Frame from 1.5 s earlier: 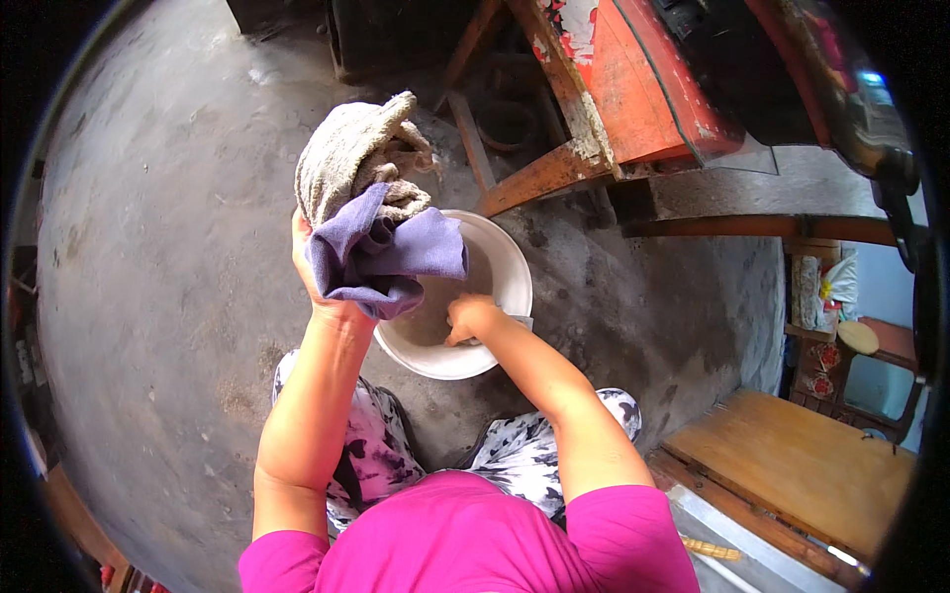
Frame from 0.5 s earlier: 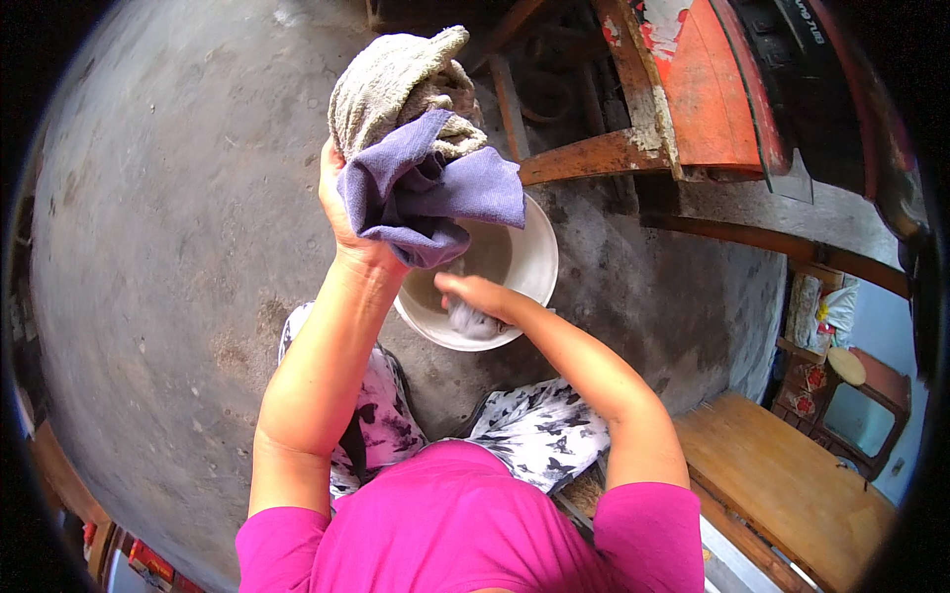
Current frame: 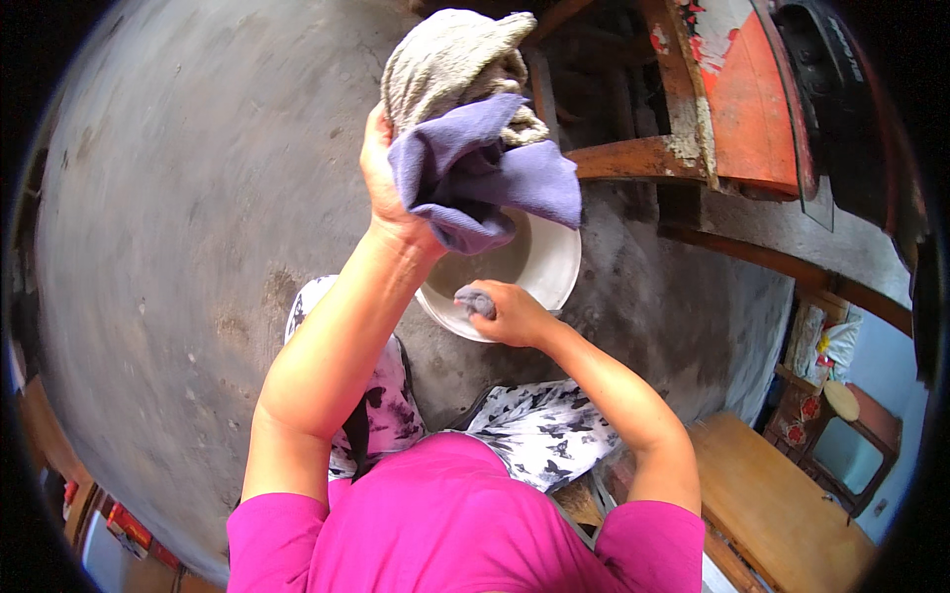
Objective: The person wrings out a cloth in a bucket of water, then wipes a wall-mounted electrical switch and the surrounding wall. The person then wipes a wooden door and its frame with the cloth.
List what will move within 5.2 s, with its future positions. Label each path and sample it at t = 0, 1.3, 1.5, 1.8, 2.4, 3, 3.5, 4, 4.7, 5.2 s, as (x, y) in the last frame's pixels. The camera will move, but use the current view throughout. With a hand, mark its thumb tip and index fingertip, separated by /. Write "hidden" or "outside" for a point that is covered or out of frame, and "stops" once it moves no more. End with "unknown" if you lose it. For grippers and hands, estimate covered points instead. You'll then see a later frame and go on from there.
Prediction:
grey cleaning cloth: (475, 302) (516, 257) (510, 258) (531, 280) (630, 306) (661, 304) (707, 363) (775, 373) (792, 386) (845, 411)
bundle of beige and purple cloths: (472, 130) (403, 119) (438, 142) (442, 138) (475, 160) (477, 253) (634, 427) (743, 441) (752, 456) (815, 489)
white plastic bucket: (499, 261) (499, 261) (499, 245) (523, 260) (611, 295) (641, 293) (708, 303) stops
left hand: (382, 97)/(442, 71) (430, 160)/(430, 145) (439, 192)/(432, 180) (451, 184)/(443, 169) (496, 185)/(486, 165) (478, 274)/(478, 250) (639, 434)/(625, 412) (768, 403)/(741, 376) (769, 454)/(737, 429) (809, 487)/(781, 484)
right hand: (474, 316)/(465, 299) (500, 263)/(528, 246) (501, 254)/(525, 243) (530, 267)/(539, 262) (647, 280)/(645, 283) (687, 296)/(673, 305) (727, 374)/(717, 361) (799, 365)/(786, 345) (827, 392)/(810, 362) (861, 424)/(870, 398)

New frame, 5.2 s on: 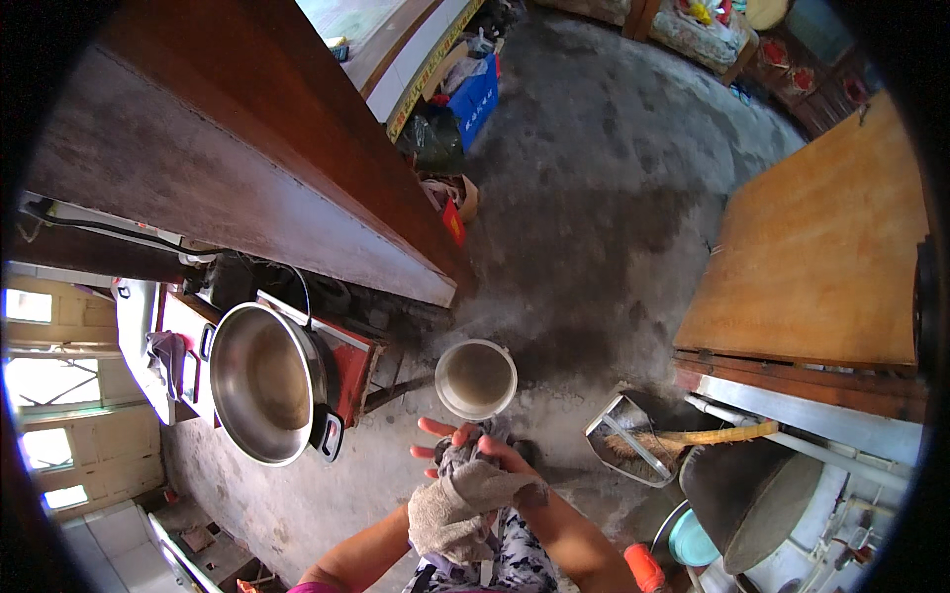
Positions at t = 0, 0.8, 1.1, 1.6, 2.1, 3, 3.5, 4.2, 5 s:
grey cleaning cloth: (462, 449) (453, 413) (446, 408) (451, 407) (435, 418) (770, 300) (723, 153) (369, 64) outside
bundle of beige and purple cloths: (457, 519) (458, 478) (449, 476) (448, 476) (412, 480) (621, 236) (542, 153) (444, 163) (419, 85)
left hand: (483, 507)/(510, 493) (474, 448)/(474, 446) (456, 459)/(457, 450) (439, 453)/(434, 444) (393, 443)/(402, 433) (571, 187)/(622, 191) (512, 122)/(535, 106) (402, 171)/(420, 156) (386, 91)/(398, 102)
right hand: (480, 444)/(448, 438) (435, 393)/(435, 408) (433, 395)/(432, 407) (439, 391)/(438, 406) (454, 386)/(437, 394) (784, 274)/(762, 268) (717, 149)/(698, 153) (370, 76)/(366, 59) outside

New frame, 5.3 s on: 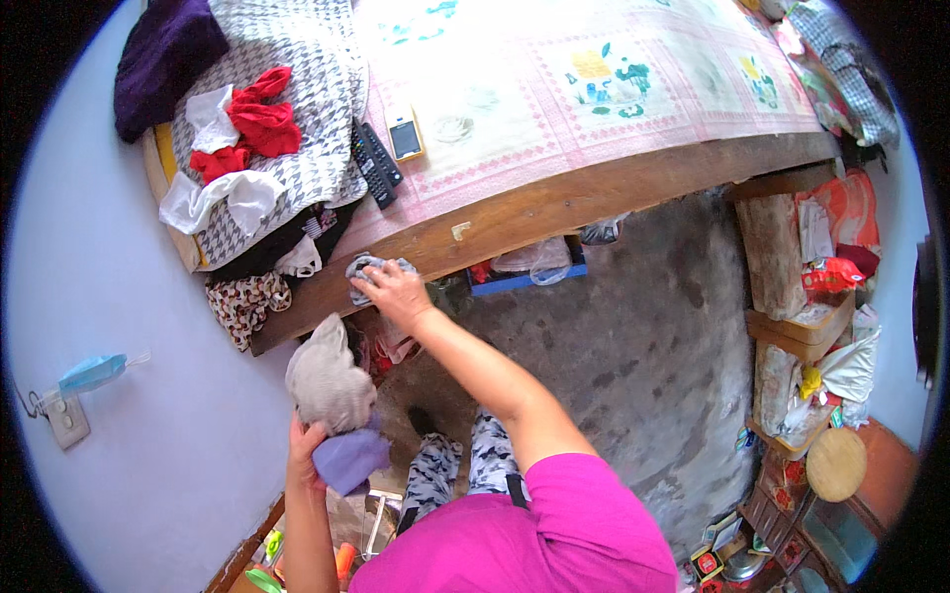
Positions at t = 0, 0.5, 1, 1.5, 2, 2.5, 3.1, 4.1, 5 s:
grey cleaning cloth: (374, 276) (595, 186) (532, 214) (413, 254) (376, 269) (271, 335) (362, 403) (211, 540) (185, 520)
bundle of beige and purple cloths: (337, 403) (508, 198) (513, 141) (516, 156) stops
left hand: (320, 425)/(322, 382) (511, 198)/(466, 156) (508, 165)/(467, 142) (338, 519)/(338, 513) (317, 571)/(321, 567) (369, 568)/(371, 563) (362, 534)/(359, 522) (254, 587)/(233, 555) (203, 569)/(195, 543)
right hand: (379, 286)/(363, 275) (617, 203)/(603, 171) (532, 238)/(533, 205) (419, 272)/(403, 244) (395, 277)/(366, 261) (286, 334)/(271, 328) (354, 406)/(360, 393) (126, 435)/(104, 399) (85, 409)/(76, 379)

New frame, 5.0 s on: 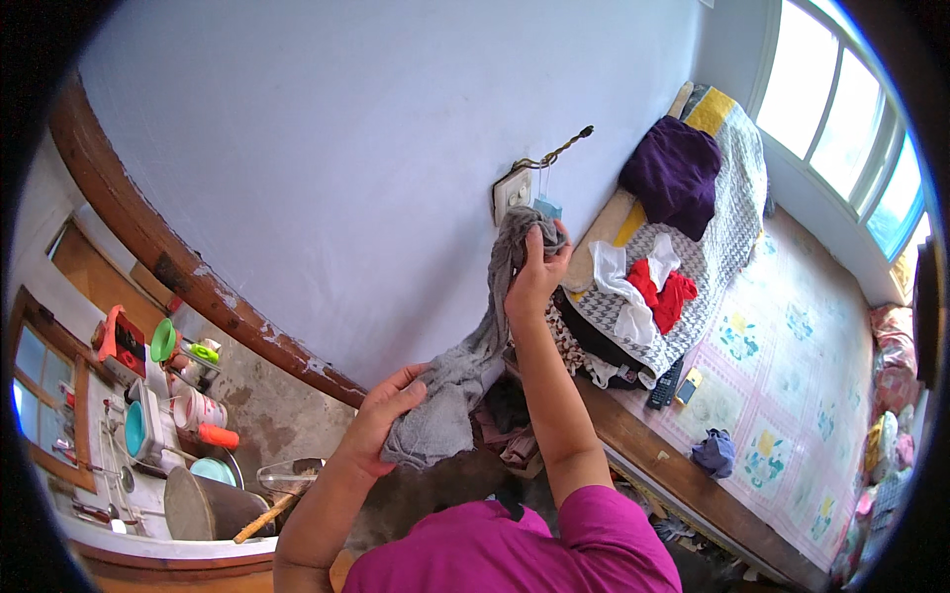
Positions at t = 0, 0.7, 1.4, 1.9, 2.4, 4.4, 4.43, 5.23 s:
grey cleaning cloth: (472, 360) (478, 355) (481, 348) (486, 352) (495, 353) (470, 352) stops
left hand: (423, 386)/(437, 370) (449, 375)/(457, 358) (453, 368)/(464, 347) (458, 370)/(467, 348) (462, 370)/(473, 348) (440, 375)/(451, 357) stops
right hand: (531, 229)/(547, 216) (511, 205)/(519, 188) (534, 189)/(543, 179) (535, 201)/(546, 178) (536, 218)/(542, 196) (506, 245)/(506, 223) (508, 243)/(509, 221) (509, 244)/(514, 222)

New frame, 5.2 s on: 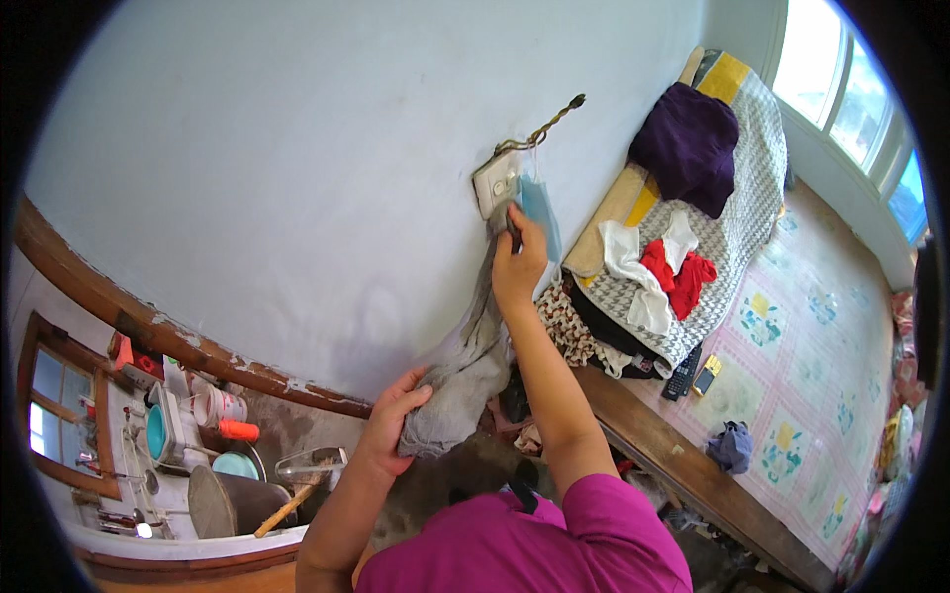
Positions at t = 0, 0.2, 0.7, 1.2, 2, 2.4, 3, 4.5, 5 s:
left hand: (430, 390)/(443, 368) (428, 394)/(442, 372) (432, 394)/(444, 371) (438, 389)/(449, 366) (419, 384)/(437, 362) (411, 391)/(427, 368) (416, 395)/(432, 373) (427, 393)/(441, 372) (435, 390)/(451, 370)
right hand: (505, 234)/(509, 210) (508, 221)/(513, 194) (522, 207)/(531, 190) (517, 197)/(523, 190) (518, 189)/(524, 185) (520, 181)/(530, 182) (507, 189)/(517, 193) (501, 209)/(502, 193) (513, 190)/(510, 172)

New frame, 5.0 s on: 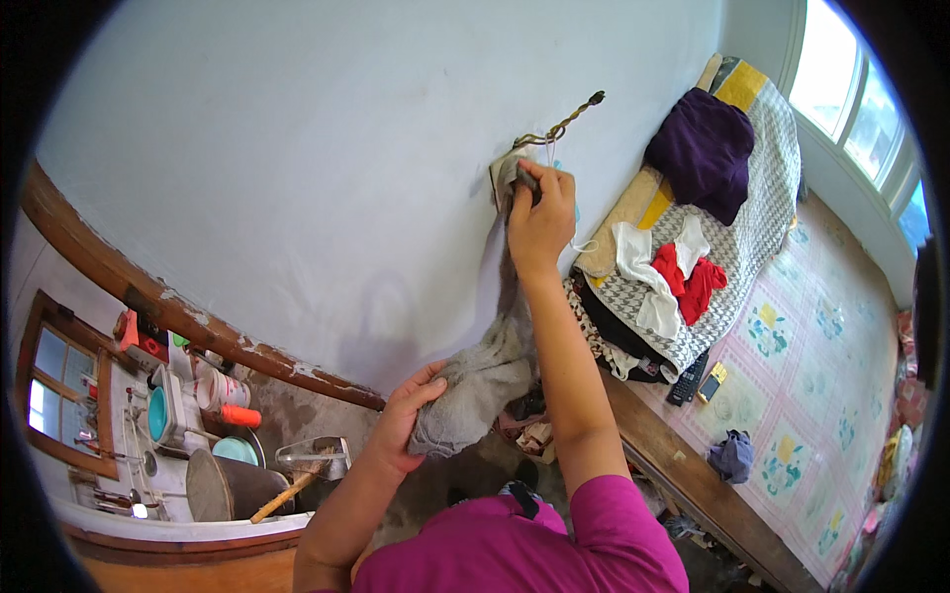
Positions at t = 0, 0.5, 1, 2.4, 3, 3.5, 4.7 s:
left hand: (445, 380)/(461, 361) (440, 381)/(454, 361) (448, 382)/(463, 364) (440, 400)/(455, 378) (442, 397)/(457, 378) (436, 393)/(452, 371) unknown
right hand: (533, 185)/(531, 166) (545, 175)/(546, 157) (553, 201)/(554, 183) (514, 198)/(524, 184) (525, 222)/(527, 203) (513, 217)/(521, 201) (541, 150)/(550, 152)

